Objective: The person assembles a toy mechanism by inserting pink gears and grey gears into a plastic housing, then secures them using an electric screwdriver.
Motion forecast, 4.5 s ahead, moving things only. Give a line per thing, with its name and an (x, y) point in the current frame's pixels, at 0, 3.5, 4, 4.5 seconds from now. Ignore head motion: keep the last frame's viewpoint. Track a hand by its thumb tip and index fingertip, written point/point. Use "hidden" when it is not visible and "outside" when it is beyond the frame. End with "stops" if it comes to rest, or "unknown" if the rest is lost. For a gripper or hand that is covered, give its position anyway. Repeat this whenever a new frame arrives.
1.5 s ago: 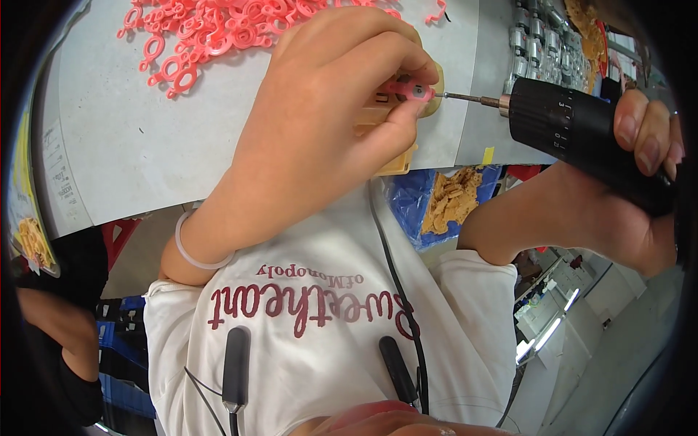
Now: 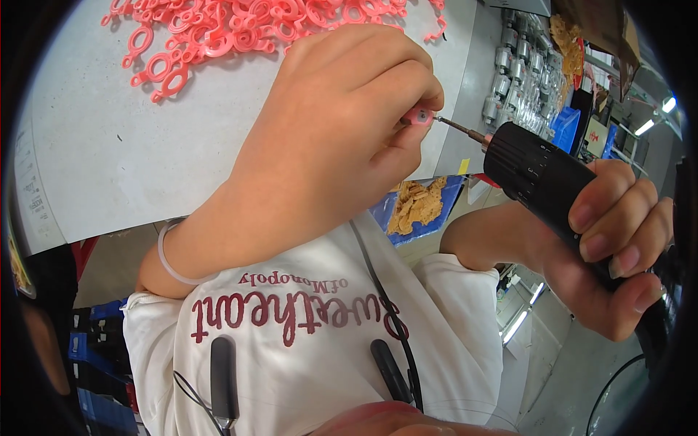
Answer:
black electric screwdriver: (556, 191) hidden hidden (547, 180)

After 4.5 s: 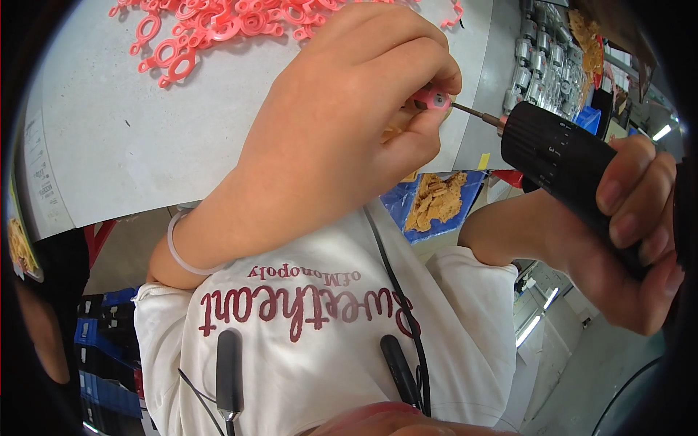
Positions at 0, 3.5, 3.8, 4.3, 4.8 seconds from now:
black electric screwdriver: (573, 169) (589, 163) (580, 156) (564, 177) (571, 176)
tan plastic housing with motor: (401, 147) (407, 118) (409, 118) hidden hidden
left hand: (417, 108)/(445, 87) (422, 109)/(435, 86) (421, 106)/(429, 84) (415, 102)/(421, 87) (412, 108)/(416, 90)

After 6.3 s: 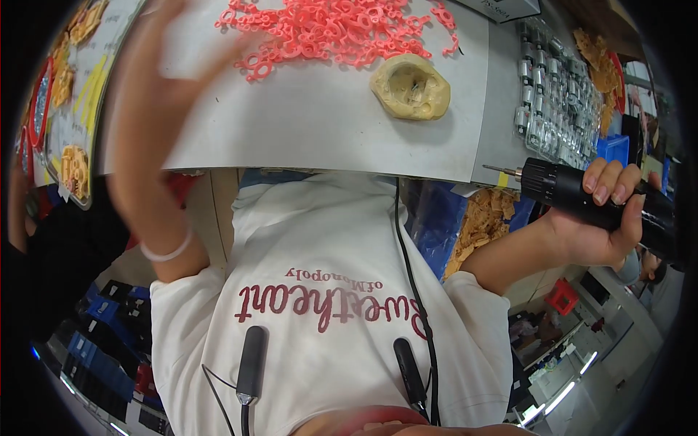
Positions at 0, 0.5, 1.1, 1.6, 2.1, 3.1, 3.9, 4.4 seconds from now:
black electric screwdriver: (589, 196) (602, 208) (602, 203) (561, 95) (512, 76) (507, 80) stops
beige molded holding jig: (411, 88) (446, 18) (420, 74) (405, 106) (425, 98) stops
tan plastic housing: hidden hidden hidden hidden hidden (560, 25) (394, 115) (383, 128)
left hand: (249, 53)/outside (426, 45)/outside unknown
right hand: (640, 217)/(654, 173) (615, 203)/(634, 171) (608, 189)/(626, 162) (559, 65)/(577, 65) (506, 54)/(538, 39) (566, 29)/(573, 29) (393, 102)/(428, 51) (492, 119)/(508, 83)

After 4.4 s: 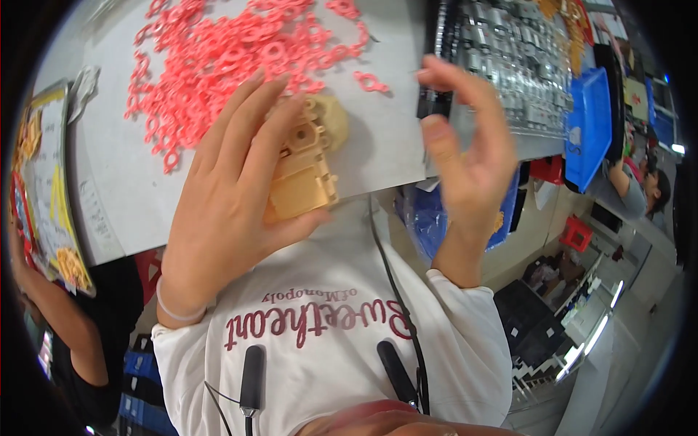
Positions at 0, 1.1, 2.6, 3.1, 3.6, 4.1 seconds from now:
small silver-grey motor: hidden (348, 108) (314, 131) (309, 129) (307, 132) hidden
pink plastic ring bracket: hidden hidden outside (326, 127) (307, 128) (310, 129)
left hand: (303, 211)/(313, 103) (329, 196)/(290, 73) (336, 203)/(297, 75) stops
right hand: (420, 113)/(428, 62) (341, 121)/(329, 81) outside (331, 151)/(312, 109) (308, 140)/(324, 114) (311, 133)/(322, 112)

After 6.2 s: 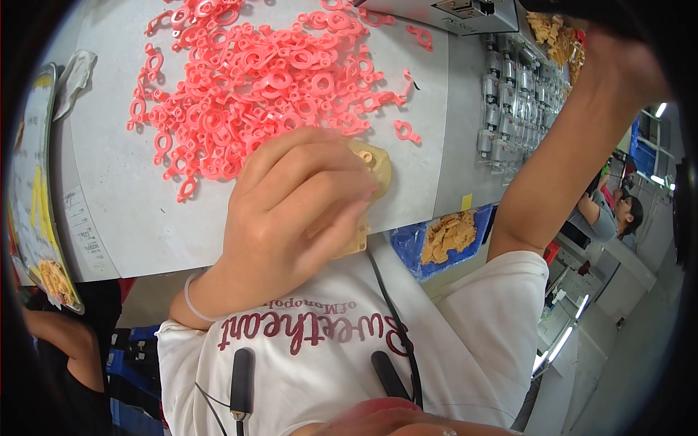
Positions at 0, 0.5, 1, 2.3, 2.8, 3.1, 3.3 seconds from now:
black electric screwdriver: hidden hidden (558, 157) (527, 217) (526, 236) (527, 236) (629, 136)
tan plastic housing: (358, 223) (357, 228) (355, 229) (347, 231) (355, 238) (359, 243) (358, 234)
left hand: (348, 207)/(360, 186) (349, 200)/(359, 182) (347, 195)/(362, 172) (354, 196)/(365, 174) (361, 192)/(370, 173) (362, 196)/(370, 176) (352, 199)/(362, 179)

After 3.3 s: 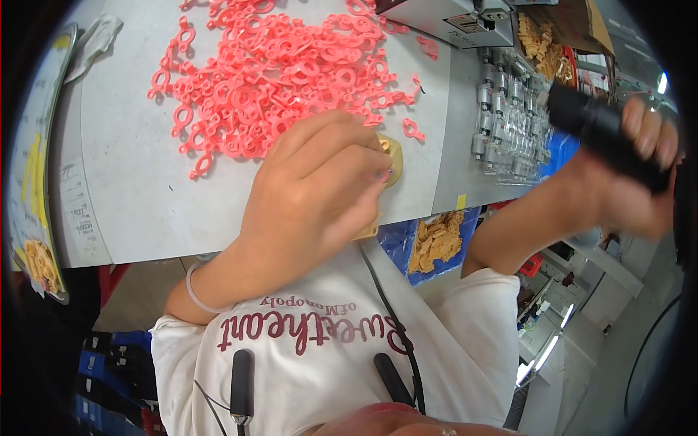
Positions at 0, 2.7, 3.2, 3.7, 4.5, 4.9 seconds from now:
black electric screwdriver: (611, 133) hidden (581, 60) (531, 179) (519, 180) (501, 205)
tan plastic housing: (371, 218) (373, 214) (367, 222) (351, 222) (350, 198) (350, 195)
left hand: (365, 186)/(378, 164) (366, 183)/(374, 163) (372, 179)/(377, 159) stops

